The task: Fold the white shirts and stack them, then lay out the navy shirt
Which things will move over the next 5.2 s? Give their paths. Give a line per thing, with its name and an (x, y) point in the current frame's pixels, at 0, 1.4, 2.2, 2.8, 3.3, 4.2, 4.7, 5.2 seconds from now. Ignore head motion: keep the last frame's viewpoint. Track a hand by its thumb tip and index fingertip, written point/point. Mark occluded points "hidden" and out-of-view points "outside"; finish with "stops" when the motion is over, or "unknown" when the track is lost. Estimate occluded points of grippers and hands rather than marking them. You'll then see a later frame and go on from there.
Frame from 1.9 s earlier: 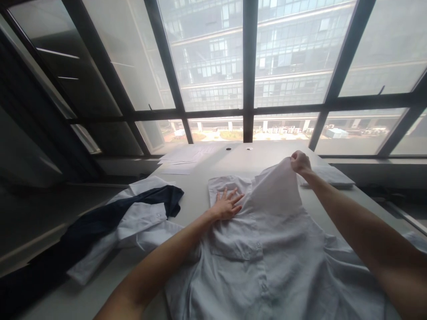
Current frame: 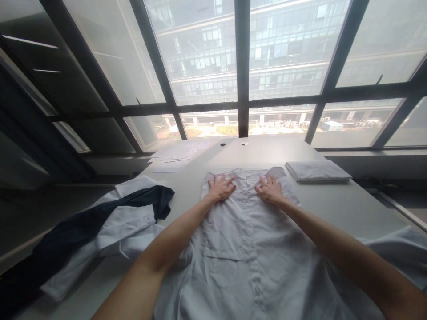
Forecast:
white long-sleeved shirt: (252, 247) (253, 243) (253, 243) (253, 236) (253, 243) (252, 248) stops
left hand: (236, 184)/(233, 176) (240, 172)/(242, 170) (248, 178)/(244, 172) (237, 177)/(236, 170) (226, 237)/(230, 222) (232, 253)/(233, 230) (234, 257)/(236, 232) unknown
right hand: (256, 185)/(261, 176) (252, 172)/(252, 172) (254, 177)/(256, 171) (269, 172)/(269, 165) (284, 225)/(280, 208) (280, 240)/(270, 223) (280, 241)/(271, 226) (280, 241)/(272, 227)

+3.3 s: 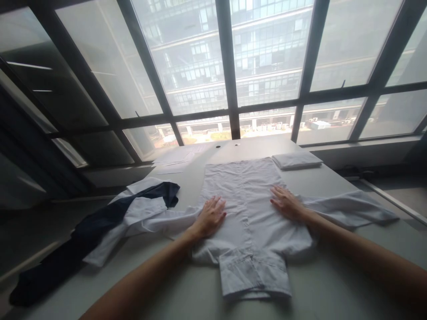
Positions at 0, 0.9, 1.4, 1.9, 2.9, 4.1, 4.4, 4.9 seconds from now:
left hand: (225, 214)/(227, 204) (230, 223)/(230, 209) (231, 224)/(232, 208) unknown
right hand: (269, 201)/(267, 190) (266, 210)/(259, 200) (266, 211)/(260, 203) (266, 211)/(260, 203) (266, 211)/(260, 203) (289, 189)/(269, 187) (268, 197)/(253, 203) (267, 198)/(253, 204)

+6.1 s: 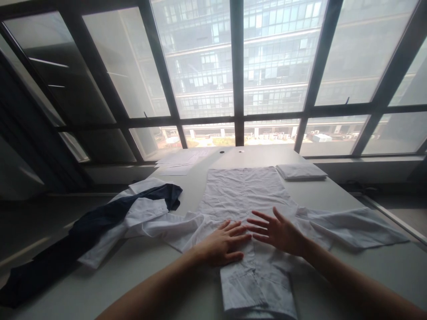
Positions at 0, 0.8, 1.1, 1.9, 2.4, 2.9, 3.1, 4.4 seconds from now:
left hand: (243, 260)/(253, 238) (242, 258)/(253, 238) (242, 257)/(253, 237) (242, 257)/(252, 237) (242, 259)/(252, 238) (213, 206)/(220, 204) (205, 205)/(207, 202) (239, 245)/(244, 226)
right hand: (271, 207)/(254, 211) (290, 197)/(282, 193) (272, 206)/(256, 209) (280, 200)/(265, 200) (290, 199)/(282, 196) (291, 199)/(282, 196) (290, 199)/(282, 195) (261, 236)/(253, 221)

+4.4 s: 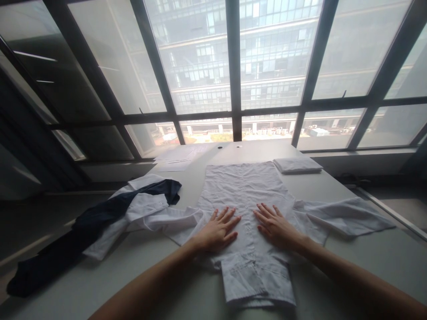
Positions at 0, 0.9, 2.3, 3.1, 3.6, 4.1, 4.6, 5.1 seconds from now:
white long-sleeved shirt: (248, 220) (248, 224) (247, 228) stops
left hand: (237, 235)/(242, 218) (236, 229)/(242, 215) (246, 245)/(251, 224) (246, 245)/(251, 224) unknown
right hand: (258, 226)/(251, 212) (260, 223)/(253, 206) (250, 197)/(245, 196) (265, 190)/(252, 195) (286, 181)/(274, 181) (267, 193)/(261, 193) (267, 193)/(261, 193) (257, 211)/(253, 199)

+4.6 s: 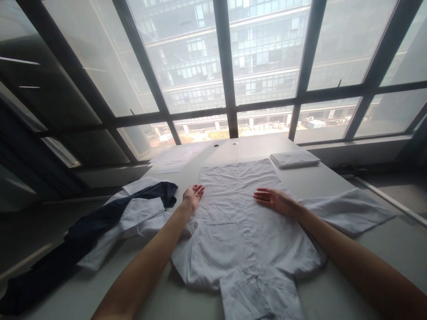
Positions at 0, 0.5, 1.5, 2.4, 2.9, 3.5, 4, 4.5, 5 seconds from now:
white long-sleeved shirt: (248, 227) (246, 228) (248, 238) (250, 234) (248, 234) stops
left hand: (201, 188)/(203, 184) (244, 210)/(243, 196) (249, 212)/(237, 195) unknown
right hand: (265, 190)/(259, 190) (255, 208)/(251, 196) (283, 165)/(273, 162) (272, 159)/(262, 157) (244, 179)/(238, 181) (242, 182)/(238, 181) (243, 176)/(238, 179) (247, 160)/(240, 162) (266, 161)/(259, 160)

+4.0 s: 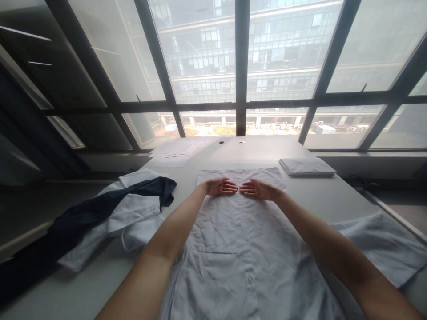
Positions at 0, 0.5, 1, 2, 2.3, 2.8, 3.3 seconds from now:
left hand: (230, 179)/(236, 185) (226, 176)/(235, 183) (226, 177)/(235, 182) (207, 167)/(207, 163) (219, 169)/(221, 167) (236, 221)/(234, 204) (226, 249)/(229, 228)
right hand: (249, 180)/(243, 183) (254, 163)/(246, 164) (275, 166)/(268, 165) (269, 174)/(262, 175) (269, 174)/(263, 174) (257, 173)/(255, 172) (269, 231)/(269, 213)

